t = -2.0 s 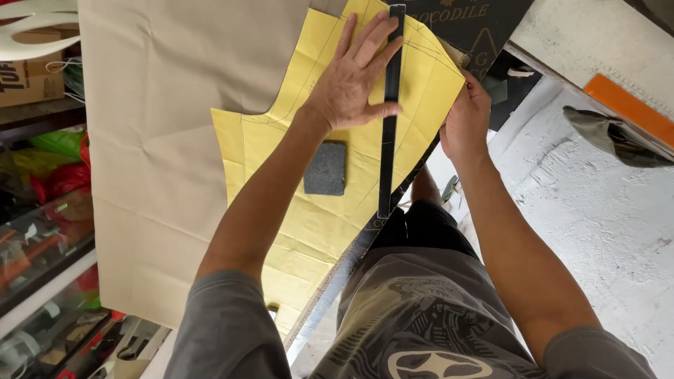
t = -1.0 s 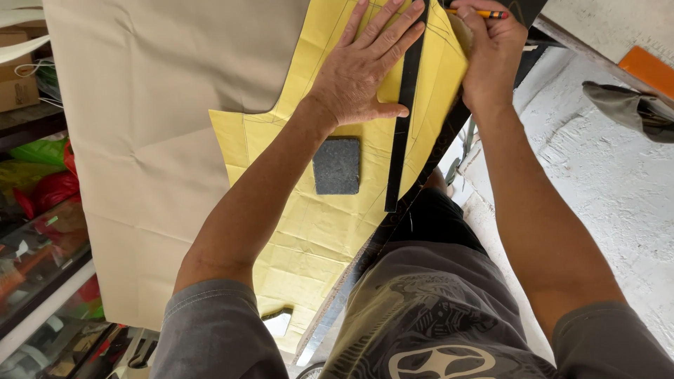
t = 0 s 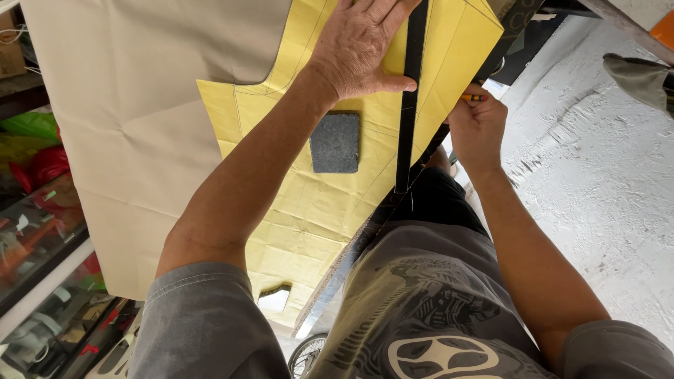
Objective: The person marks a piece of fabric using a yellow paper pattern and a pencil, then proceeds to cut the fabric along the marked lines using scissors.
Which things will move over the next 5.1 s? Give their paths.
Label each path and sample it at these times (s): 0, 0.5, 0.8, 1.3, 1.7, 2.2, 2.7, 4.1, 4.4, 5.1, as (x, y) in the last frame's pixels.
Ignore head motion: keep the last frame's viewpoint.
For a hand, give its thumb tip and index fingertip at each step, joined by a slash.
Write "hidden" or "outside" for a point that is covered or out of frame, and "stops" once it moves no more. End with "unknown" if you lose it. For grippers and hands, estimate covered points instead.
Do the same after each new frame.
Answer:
orange pencil: (471, 98) (469, 115) (557, 99) (673, 56) outside hidden hidden hidden hidden hidden
orange tailor's chalk: hidden hidden hidden hidden hidden hidden outside outside outside (506, 22)
yellow paper pattern: (326, 147) (326, 147) (326, 147) (310, 146) (314, 141) (313, 146) stops
beige fabric: (156, 139) (156, 139) (156, 139) (169, 128) (173, 120) (164, 125) (165, 132) (166, 126) stops
right hand: (452, 103)/(457, 119) (445, 113)/(437, 122) (475, 74)/(467, 67) (388, 152)/(384, 143) (524, 87)/(504, 83) unknown

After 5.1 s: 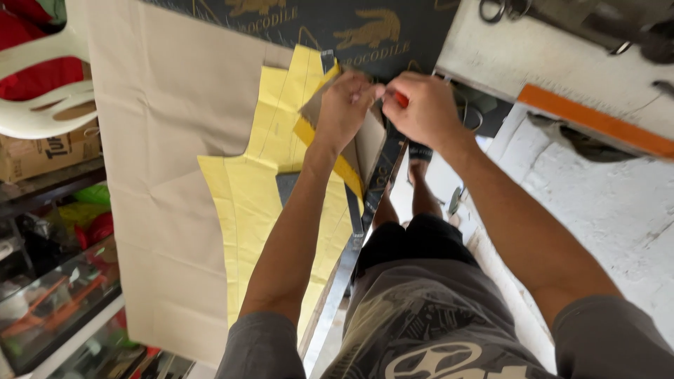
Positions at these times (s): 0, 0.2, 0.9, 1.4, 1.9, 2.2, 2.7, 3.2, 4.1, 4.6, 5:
orange tailor's chalk: (400, 100) (402, 96) (421, 92) (412, 108) (363, 125) (363, 120) (362, 110) (362, 100) (364, 125) (361, 139) (363, 151)
beige fabric: (174, 185) (171, 181) (171, 188) (171, 196) (160, 208) stops
left hand: (382, 87)/(373, 98) (382, 96)/(380, 93) (346, 104)/(349, 105) (329, 115)/(333, 115) (318, 116)/(319, 118) (274, 129)/(279, 116) (350, 140)/(344, 83) (349, 140)/(341, 82) (356, 141)/(346, 82) (355, 158)/(349, 103) (356, 167)/(348, 115)
right hand: (382, 94)/(388, 97) (382, 93)/(383, 93) (421, 92)/(417, 71) (408, 109)/(402, 85) (369, 125)/(367, 118) (369, 130)/(368, 124) (372, 131)/(364, 133) (374, 98)/(361, 102) (373, 123)/(363, 125) (367, 132)/(358, 136) (365, 146)/(359, 151)

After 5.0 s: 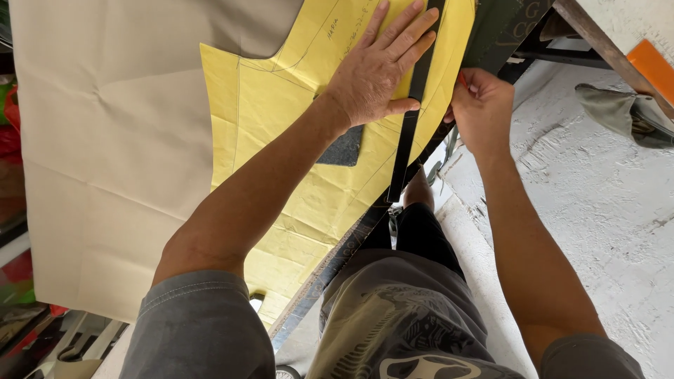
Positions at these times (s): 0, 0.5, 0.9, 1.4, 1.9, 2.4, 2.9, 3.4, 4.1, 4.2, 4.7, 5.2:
orange pencil: hidden hidden hidden hidden outside (446, 101) (439, 109) (530, 69) (502, 31) (515, 33) (577, 40) (469, 97)
orange tailor's chalk: (463, 80) outside outside outside outside outside outside outside outside outside outside hidden
left hand: (420, 108)/(435, 32) (424, 111)/(438, 32) (418, 86)/(417, 35) (429, 136)/(423, 116) (418, 123)/(420, 116) (407, 113)/(411, 122) (407, 113)/(410, 124) (430, 120)/(424, 107) (400, 141)/(391, 127) (385, 128)/(369, 106) (430, 114)/(416, 71) (427, 98)/(436, 53)
right hand: (450, 79)/(438, 85) (443, 112)/(440, 119) outside outside outside (436, 111)/(428, 109) (436, 115)/(441, 116) (516, 89)/(499, 90) (480, 43)/(480, 31) (484, 49)/(478, 55) (552, 53)/(533, 53) (453, 95)/(459, 111)

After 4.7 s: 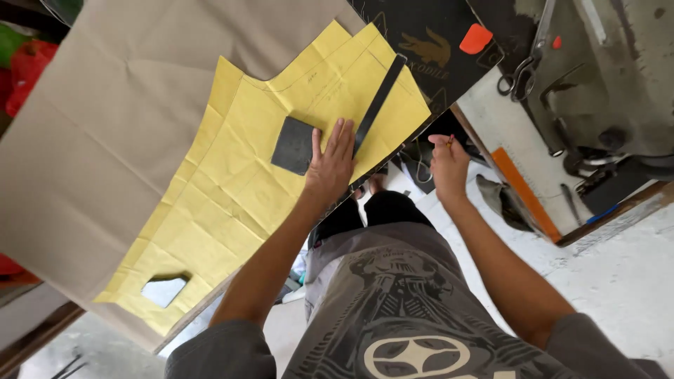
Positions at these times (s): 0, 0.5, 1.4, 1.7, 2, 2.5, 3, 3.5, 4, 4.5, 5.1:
orange pencil: (451, 138) (383, 152) (388, 170) (368, 180) (363, 177) (379, 173) (341, 203) (331, 204) (311, 219) (291, 234) (295, 232)
long black ruler: (375, 108) (375, 108) (340, 157) (341, 160) (338, 162) (338, 162) (322, 177) (304, 192) (303, 192) (293, 200) (254, 231)
left hand: (358, 158)/(354, 126) (357, 145)/(368, 119) (331, 166)/(364, 144) (330, 172)/(360, 146) (329, 172)/(358, 146) (330, 173)/(360, 147) (316, 188)/(345, 164) (293, 203)/(324, 181) (293, 205)/(325, 181) (289, 209)/(317, 185) (238, 250)/(265, 231)
right hand: (437, 141)/(427, 138) (374, 148)/(376, 160) (393, 169)/(392, 165) (374, 185)/(373, 176) (369, 179)/(367, 171) (372, 164)/(371, 157) (334, 195)/(335, 188) (326, 201)/(327, 193) (307, 217)/(305, 211) (287, 233)/(288, 225) (289, 232)/(289, 226)

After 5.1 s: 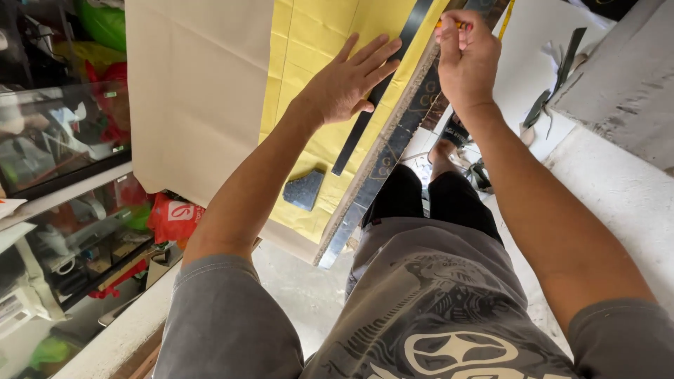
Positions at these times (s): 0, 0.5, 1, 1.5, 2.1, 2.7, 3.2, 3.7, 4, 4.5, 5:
orange pencil: (453, 24) (393, 113) (376, 140) (379, 142) (377, 143) (350, 184) (350, 190) (344, 199) (323, 231) (317, 241) (320, 239)
long black ruler: (383, 80) (375, 98) (361, 122) (361, 122) (355, 130) (346, 150) (332, 177) (323, 190) (325, 192) (325, 192) (318, 196)
irregular dark stone weight: (304, 189) (304, 189) (304, 189) (293, 180) (284, 184) stops
left hand: (370, 114)/(400, 63) (372, 115)/(397, 65) (338, 147)/(337, 107) (302, 190)/(289, 165) (350, 158)/(372, 113) (334, 187)/(358, 140) (316, 218)/(338, 180) (310, 228)/(332, 192) (310, 227)/(331, 192) (309, 231)/(328, 194) (309, 233)/(322, 194)
right hand: (443, 25)/(439, 22) (389, 114)/(384, 111) (370, 138)/(370, 134) (371, 138)/(372, 134) (369, 138)/(372, 135) (349, 182)/(349, 175) (343, 190)/(348, 182) (336, 199)/(340, 192) (320, 233)/(322, 224) (316, 242)/(316, 234) (316, 239)/(316, 234)

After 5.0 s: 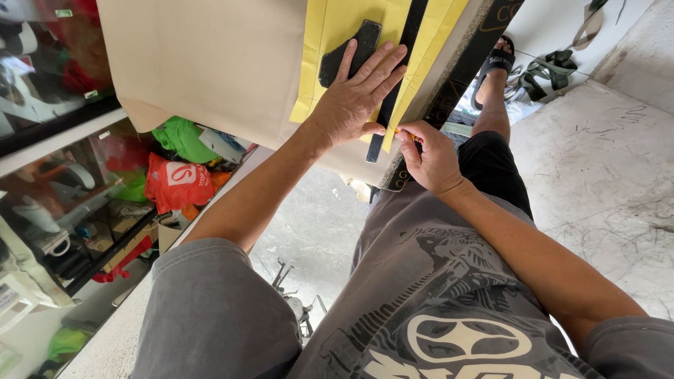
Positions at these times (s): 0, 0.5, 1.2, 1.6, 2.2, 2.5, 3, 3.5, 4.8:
orange pencil: (409, 134) (458, 116) (544, 84) (610, 21) (432, 109) (378, 138) (382, 151) (383, 150) (435, 152)
long black ruler: (398, 74) (399, 74) (419, 28) (351, 94) (346, 131) (335, 145) (335, 144) (333, 139) (332, 147)
left hand: (382, 135)/(408, 65) (384, 136)/(410, 66) (397, 129)/(390, 128) (419, 144)/(413, 146) (377, 137)/(329, 112) (363, 151)/(313, 130) (363, 151)/(311, 130) (366, 146)/(312, 128) (362, 155)/(315, 135)
right hand: (403, 134)/(400, 130) (388, 173)/(387, 170) (539, 84)/(535, 84) (609, 25)/(596, 26) (432, 117)/(423, 108) (376, 144)/(371, 142) (381, 153)/(377, 155) (384, 153)/(379, 156) (431, 163)/(450, 160)

